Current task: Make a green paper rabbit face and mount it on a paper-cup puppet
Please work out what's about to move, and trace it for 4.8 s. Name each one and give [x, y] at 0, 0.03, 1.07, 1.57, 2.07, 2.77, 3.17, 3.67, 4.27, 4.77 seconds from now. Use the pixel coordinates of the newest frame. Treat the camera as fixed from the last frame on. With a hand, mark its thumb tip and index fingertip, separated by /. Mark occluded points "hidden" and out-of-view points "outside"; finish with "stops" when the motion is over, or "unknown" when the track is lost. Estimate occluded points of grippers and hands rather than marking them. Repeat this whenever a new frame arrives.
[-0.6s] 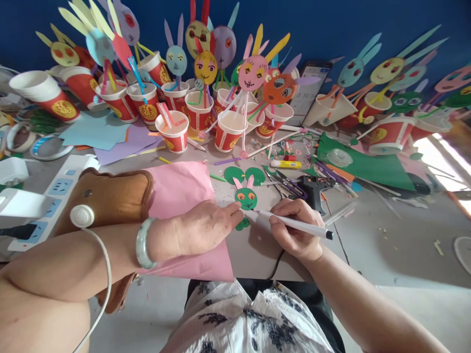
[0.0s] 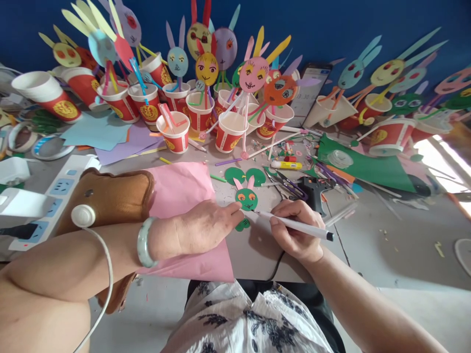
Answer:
white marker pen with black end: [294, 225] [294, 224] [297, 219] [296, 217] [297, 217] [298, 213] [285, 206] [277, 207] [271, 212] [251, 233]
right hand: [271, 215]/[278, 220] [271, 215]/[278, 220] [272, 210]/[281, 215] [272, 209]/[280, 213] [273, 209]/[281, 213] [277, 204]/[284, 209] [276, 206]/[278, 204] [276, 205]/[276, 208] [269, 212]/[269, 212] [248, 237]/[245, 230]

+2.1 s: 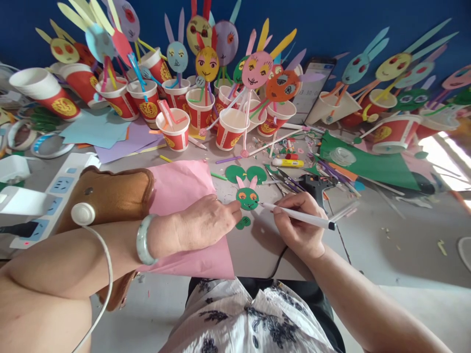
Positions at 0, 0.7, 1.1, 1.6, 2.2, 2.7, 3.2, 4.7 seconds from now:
white marker pen with black end: [298, 216] [300, 211] [288, 205] [279, 206] [273, 211] [252, 232] [253, 245] [374, 194]
right hand: [274, 207]/[283, 211] [278, 202]/[285, 207] [277, 204]/[280, 203] [277, 204]/[277, 206] [270, 210]/[270, 210] [249, 235]/[246, 229] [251, 252]/[245, 246] [371, 192]/[367, 195]

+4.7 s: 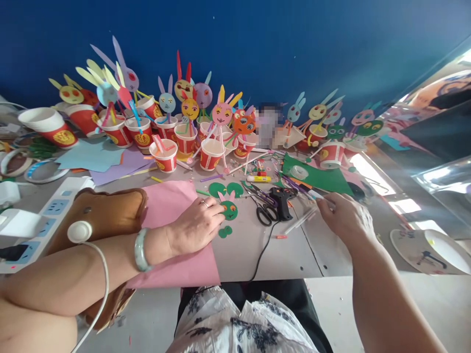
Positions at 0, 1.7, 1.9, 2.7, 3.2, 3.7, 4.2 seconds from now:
white marker pen with black end: [321, 200] hidden hidden [321, 212] stops
small red paper scrap: hidden [270, 165] [264, 172] [230, 212] [229, 213] [221, 200] [220, 199]
small dark purple-handled snips: [256, 192] [256, 192] [256, 192] [256, 192] [256, 192] [256, 192] [264, 188]
left hand: [218, 223]/[220, 226] [218, 226]/[216, 230] [219, 224]/[218, 230] [229, 217]/[224, 216] [224, 214]/[222, 215] [217, 202]/[215, 204] [216, 202]/[214, 202]
right hand: [318, 199]/[318, 201] [268, 167]/[274, 166] unknown

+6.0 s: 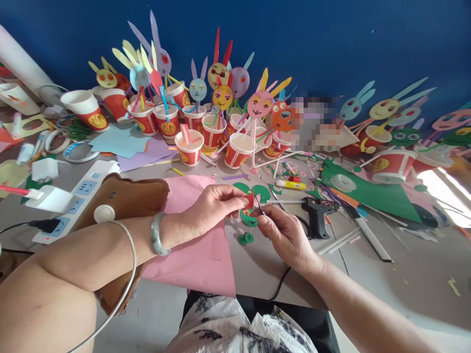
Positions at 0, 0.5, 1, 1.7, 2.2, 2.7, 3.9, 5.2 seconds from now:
small red paper scrap: [249, 200] [252, 210] [254, 217] [254, 214] [254, 214] [255, 216] [250, 199] [249, 201]
small dark purple-handled snips: [260, 208] [275, 216] [286, 215] [294, 209] [292, 207] [287, 207] [262, 208] [266, 212]
left hand: [252, 202]/[248, 207] [255, 223]/[251, 222] [254, 220]/[247, 224] [257, 216]/[247, 220] [253, 216]/[243, 222] [253, 220]/[243, 225] [251, 205]/[245, 212] [247, 207]/[244, 212]
right hand: [257, 214]/[254, 221] [254, 218]/[259, 222] [256, 216]/[267, 226] [260, 213]/[265, 222] [262, 211]/[266, 219] [261, 212]/[266, 220] [259, 213]/[259, 229] [262, 211]/[266, 230]

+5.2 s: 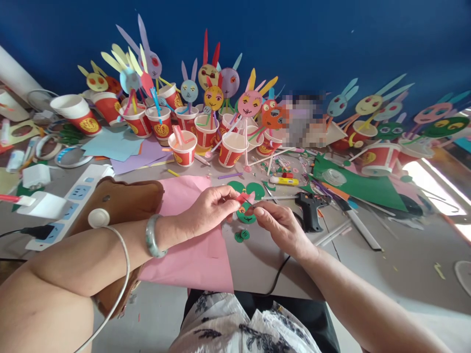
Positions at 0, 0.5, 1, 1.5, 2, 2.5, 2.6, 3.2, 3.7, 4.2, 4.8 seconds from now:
small red paper scrap: [243, 198] [244, 201] [247, 212] [248, 211] [240, 191] [243, 197] [243, 198] [243, 199] [246, 202] [243, 206] [239, 205]
small dark purple-handled snips: [254, 206] [255, 206] [263, 205] [265, 205] [264, 196] [254, 204] [255, 204] [254, 205] [252, 206] [248, 211] [245, 209]
left hand: [240, 204]/[238, 209] [242, 206]/[241, 210] [244, 216]/[240, 225] [246, 215]/[241, 220] [236, 195]/[234, 201] [238, 201]/[236, 205] [239, 202]/[237, 205] [239, 204]/[238, 206] [244, 204]/[247, 202] [241, 204]/[242, 207] [235, 199]/[238, 202]
right hand: [255, 207]/[261, 226] [254, 206]/[263, 225] [252, 208]/[255, 213] [251, 208]/[256, 214] [267, 199]/[255, 214] [255, 203]/[249, 220] [255, 203]/[249, 220] [254, 204]/[251, 222] [250, 206]/[250, 224] [244, 212]/[250, 228] [242, 210]/[250, 225]

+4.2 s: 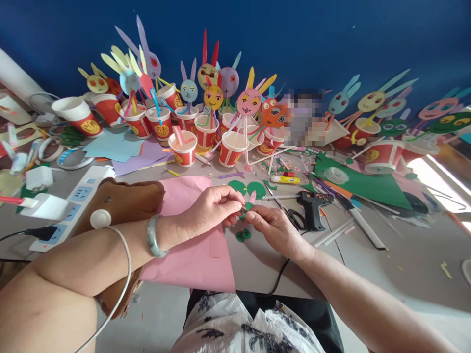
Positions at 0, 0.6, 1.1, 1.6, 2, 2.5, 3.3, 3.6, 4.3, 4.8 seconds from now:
small red paper scrap: [244, 206] [240, 205] [243, 211] [253, 223] [249, 217] [245, 209] [247, 207] [248, 210] [246, 197] [248, 199]
small dark purple-handled snips: [249, 211] [246, 209] [263, 208] [255, 211] [266, 208] [296, 181] [265, 208] [266, 207] [256, 202] [253, 218]
left hand: [242, 204]/[243, 206] [236, 199]/[239, 201] [247, 210]/[241, 208] [254, 225]/[253, 226] [249, 212]/[249, 215] [249, 206]/[246, 204] [247, 210]/[252, 209] [245, 211]/[245, 210] [250, 197]/[242, 202] [250, 198]/[244, 205]
right hand: [245, 212]/[252, 228] [243, 210]/[251, 225] [246, 212]/[254, 209] [243, 217]/[246, 218] [252, 207]/[257, 212] [290, 187]/[288, 184] [250, 209]/[251, 211] [250, 209]/[253, 213] [262, 203]/[258, 221] [256, 213]/[248, 228]

